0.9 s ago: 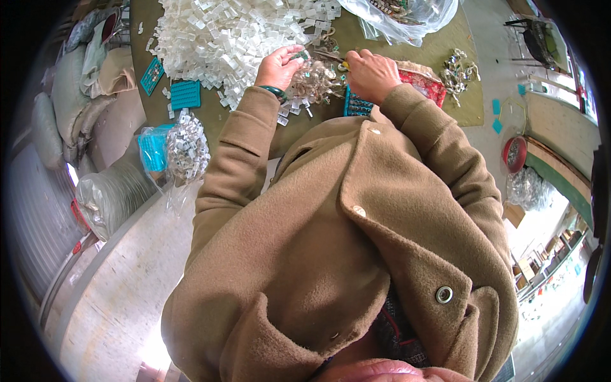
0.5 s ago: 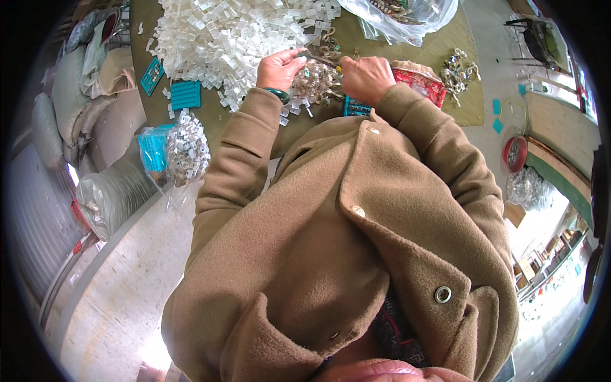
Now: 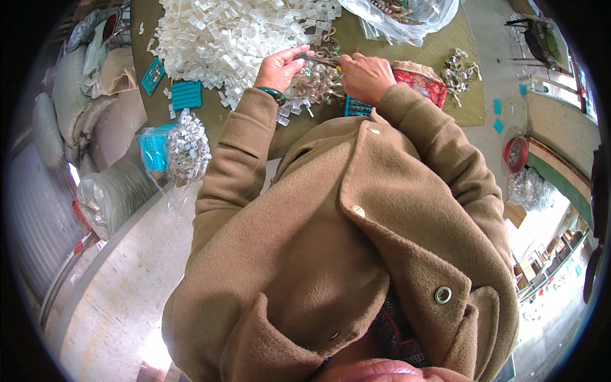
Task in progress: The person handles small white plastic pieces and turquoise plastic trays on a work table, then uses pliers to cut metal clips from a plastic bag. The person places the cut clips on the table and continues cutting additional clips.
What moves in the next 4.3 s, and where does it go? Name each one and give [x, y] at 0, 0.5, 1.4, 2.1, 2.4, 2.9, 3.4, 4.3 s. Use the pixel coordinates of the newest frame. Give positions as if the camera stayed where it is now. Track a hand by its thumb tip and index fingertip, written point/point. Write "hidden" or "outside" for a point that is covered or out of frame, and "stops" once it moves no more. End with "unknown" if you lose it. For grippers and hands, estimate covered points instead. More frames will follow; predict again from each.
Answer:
yellow-handled pliers: [331, 64] [334, 66] [355, 69] [362, 74] [384, 65] [368, 43] [359, 53] [364, 67]
green strip with metal clips: [306, 65] [311, 66] [346, 71] [346, 71] [346, 71] hidden hidden hidden
green strip with metal clips: hidden outside outside outside outside [344, 37] [333, 49] [341, 59]
left hand: [303, 61]/[308, 46] [303, 59]/[299, 56] outside outside outside [333, 37]/[331, 25] [322, 44]/[325, 29] [336, 50]/[343, 40]
right hand: [348, 72]/[352, 67] [349, 74]/[355, 78] [365, 81]/[364, 77] [371, 87]/[371, 82] [387, 79]/[385, 67] [378, 56]/[380, 46] [368, 67]/[371, 61] [367, 82]/[366, 78]

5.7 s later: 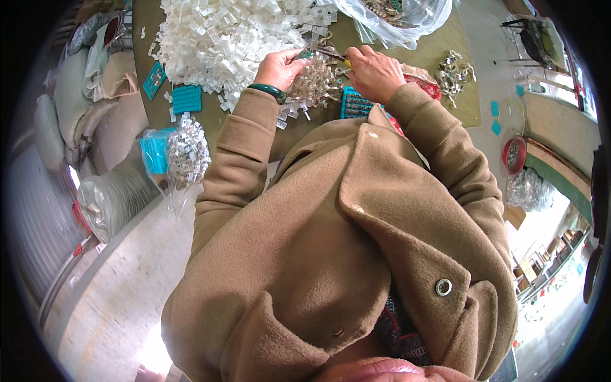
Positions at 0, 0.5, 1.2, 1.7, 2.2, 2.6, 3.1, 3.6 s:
yellow-handled pliers: [341, 58] [332, 64] [333, 69] [338, 68] [343, 68] [337, 70] [341, 67] [335, 71]
right hand: [355, 70]/[356, 61] [351, 74]/[351, 66] [350, 76]/[350, 72] [354, 74]/[354, 66] [357, 76]/[358, 70] [352, 76]/[352, 70] [357, 76]/[358, 68] [352, 79]/[353, 76]

